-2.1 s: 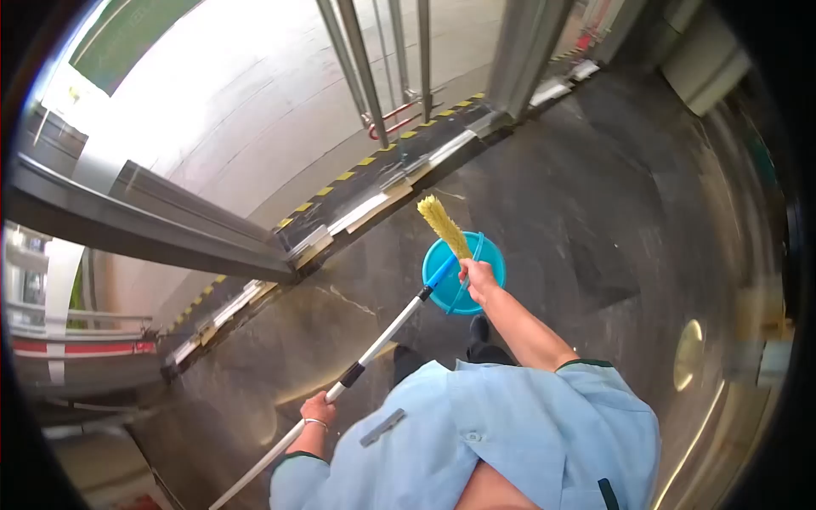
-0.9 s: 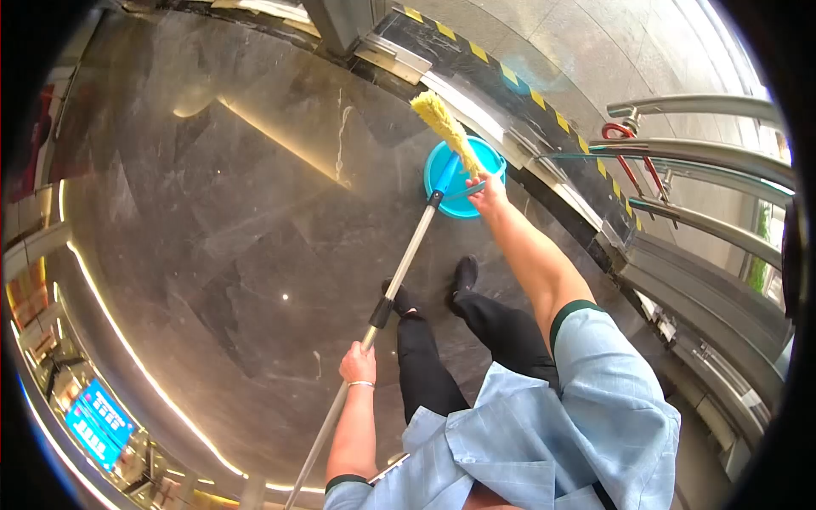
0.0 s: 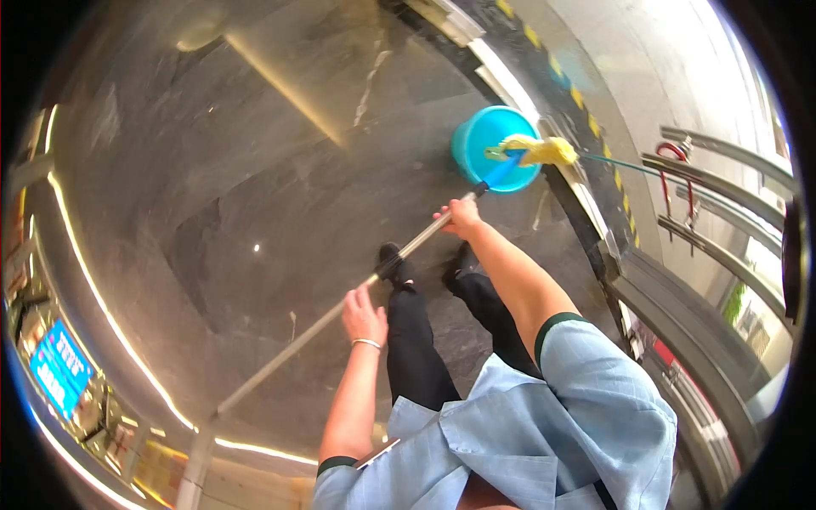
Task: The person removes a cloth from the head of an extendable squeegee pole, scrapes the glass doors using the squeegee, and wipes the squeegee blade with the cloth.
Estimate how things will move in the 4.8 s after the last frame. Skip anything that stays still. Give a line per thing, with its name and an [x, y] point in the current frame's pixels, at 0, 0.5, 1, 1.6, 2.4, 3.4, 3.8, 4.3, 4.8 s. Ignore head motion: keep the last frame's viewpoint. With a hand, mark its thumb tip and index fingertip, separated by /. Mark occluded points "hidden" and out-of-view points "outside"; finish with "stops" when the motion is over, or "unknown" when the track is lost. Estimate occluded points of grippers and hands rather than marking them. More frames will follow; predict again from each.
window washer pole with yellow head: [388, 266] [396, 249] [379, 248] stops
left hand: [380, 309]/[365, 287] [393, 343]/[384, 336] [440, 444]/[441, 439] outside [132, 422]/[138, 414] unknown
right hand: [450, 205]/[451, 200] [444, 206]/[443, 203] [461, 297]/[465, 295] outside [74, 420]/[87, 407] unknown

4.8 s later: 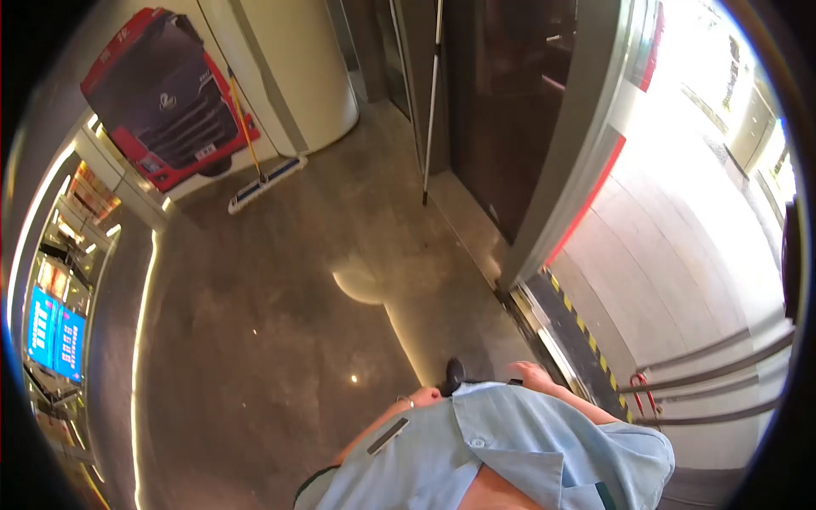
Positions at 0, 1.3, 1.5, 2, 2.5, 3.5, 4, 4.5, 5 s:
extendable squeegee pole: [437, 51] [437, 51] [437, 51] [373, 85] [343, 163] [320, 268] [363, 330] [440, 409] [405, 396]
green cloth: hidden outside outside outside [518, 14] outside outside outside [394, 436]
left hand: [443, 401]/[442, 401] [358, 156]/[358, 161] [362, 149]/[362, 151] [373, 107]/[370, 101] [338, 170]/[337, 170] [319, 248]/[310, 248] [341, 321]/[337, 321] [414, 436]/[416, 430] [386, 437]/[396, 437]
right hand: [509, 384]/[510, 367] [433, 56]/[451, 52] [430, 54]/[442, 52] [363, 83]/[374, 84] [451, 8]/outside unknown

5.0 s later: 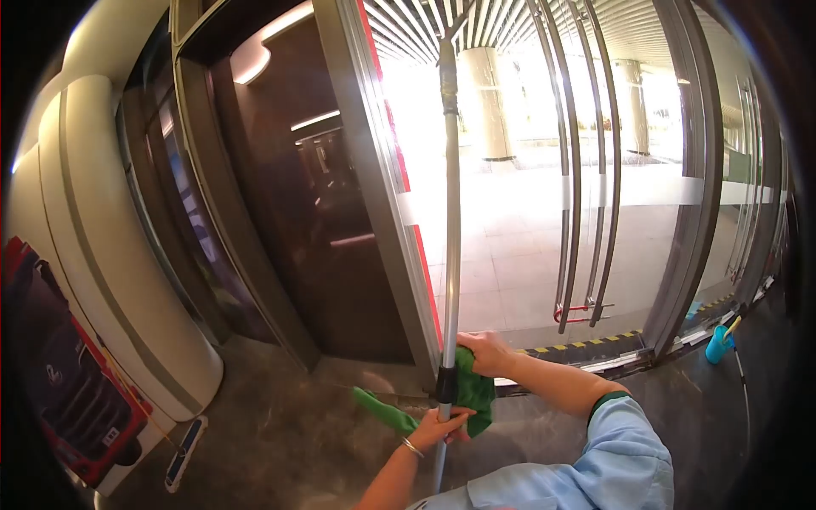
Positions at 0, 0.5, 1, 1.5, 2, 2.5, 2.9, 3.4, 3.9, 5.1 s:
extendable squeegee pole: [446, 384] [491, 355] [481, 217] [450, 60] [450, 42] [441, 52] [436, 58] [426, 97] [401, 40] [388, 77]
green cloth: [465, 393] [509, 367] [439, 331] [469, 411] [483, 316] [488, 305] [476, 313] [453, 421] [466, 347] [446, 339]
left hand: [468, 419]/[473, 421] [501, 382]/[502, 387] [488, 295]/[478, 301] [457, 404]/[449, 417] [476, 279]/[471, 294] [476, 255]/[470, 269] [474, 300]/[469, 316] [460, 410]/[456, 425] [450, 319]/[446, 334] [441, 341]/[438, 356]
right hand: [461, 354]/[457, 347] [476, 312]/[472, 303] [483, 234]/[479, 233] [449, 73]/[442, 80] [441, 81]/[448, 66] [430, 71]/[443, 52] [437, 105]/[446, 86] [432, 208]/[444, 184] [401, 108]/[413, 87] [391, 122]/[406, 98]

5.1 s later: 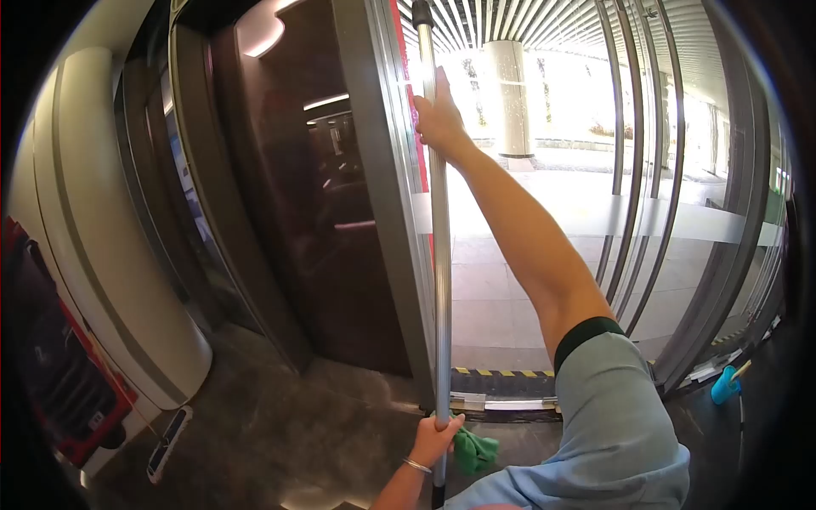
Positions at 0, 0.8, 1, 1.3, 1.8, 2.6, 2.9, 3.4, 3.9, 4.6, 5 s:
extendable squeegee pole: [423, 25] [424, 50] [429, 91] [429, 167] [442, 216] [452, 311] [451, 358] [446, 412] [443, 446] [443, 471] [444, 499]
green cloth: [474, 450] [475, 457] [471, 463] [416, 446] [479, 480] [462, 483] outside [422, 508] outside outside outside
left hand: [459, 413]/[452, 431] [455, 410]/[447, 432] [454, 430]/[448, 443] [445, 422]/[439, 439] [453, 440]/[450, 454] [457, 462]/[454, 470] [450, 485]/[446, 493] outside outside outside outside
right hand: [419, 99]/[444, 68] [407, 85]/[439, 54] [419, 130]/[447, 96] [421, 212]/[448, 176] [430, 179]/[443, 165] [446, 280]/[452, 277] [444, 333]/[450, 331] [439, 394]/[445, 391] [436, 429]/[441, 424] [435, 456]/[439, 452] [438, 483]/[441, 481]

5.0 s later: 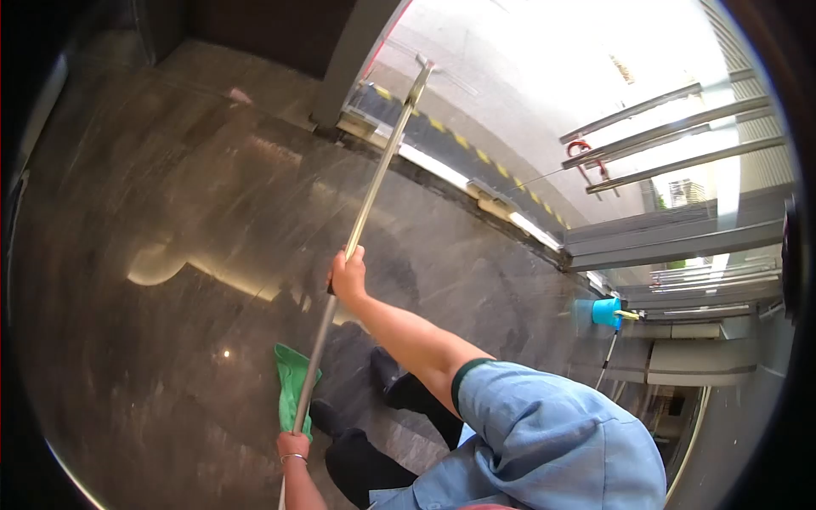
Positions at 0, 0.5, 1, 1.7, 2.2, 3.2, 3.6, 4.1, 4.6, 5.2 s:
extendable squeegee pole: [337, 286] [379, 422] outside [653, 407] [654, 445] [743, 316] [733, 363] [763, 337] [763, 306] [763, 304]
green cloth: [296, 385] outside [497, 482] [635, 364] [774, 253] hidden hidden [717, 248] [749, 321] [751, 317]
left hand: [296, 433]/[295, 436] [363, 486]/[343, 484] outside [651, 422]/[651, 399] [551, 432]/[540, 419] [742, 312]/[738, 321] [733, 340]/[739, 318] [758, 341]/[758, 353] [755, 325]/[760, 272] [755, 318]/[754, 297]
right hand: [339, 250]/[344, 246] [387, 396]/[390, 403] outside [646, 346]/[631, 325] [781, 252]/[772, 232] unknown

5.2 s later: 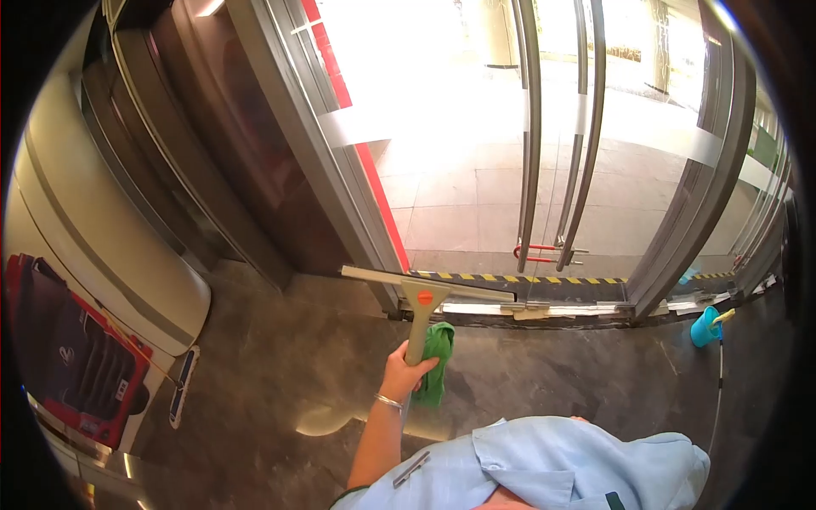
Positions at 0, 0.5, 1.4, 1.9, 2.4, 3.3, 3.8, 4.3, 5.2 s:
extendable squeegee pole: [414, 353] [391, 366] [360, 446] [346, 381] [384, 209] outside outside outside outside
green cloth: [435, 361] [417, 362] [372, 309] [365, 417] [381, 417] [460, 254] [452, 172] [450, 163] [422, 367]
left hand: [436, 360]/[428, 349] [417, 356]/[409, 341] [361, 298]/[362, 290] [365, 417]/[365, 410] [375, 419]/[377, 409] [442, 206]/[442, 221] [427, 125]/[431, 149] [429, 117]/[430, 141] [413, 335]/[412, 348]
right hand: [562, 425]/[571, 425] [532, 435]/[529, 430] [352, 416]/[354, 413] [353, 130]/[362, 141] outside outside outside outside [371, 32]/[399, 2]

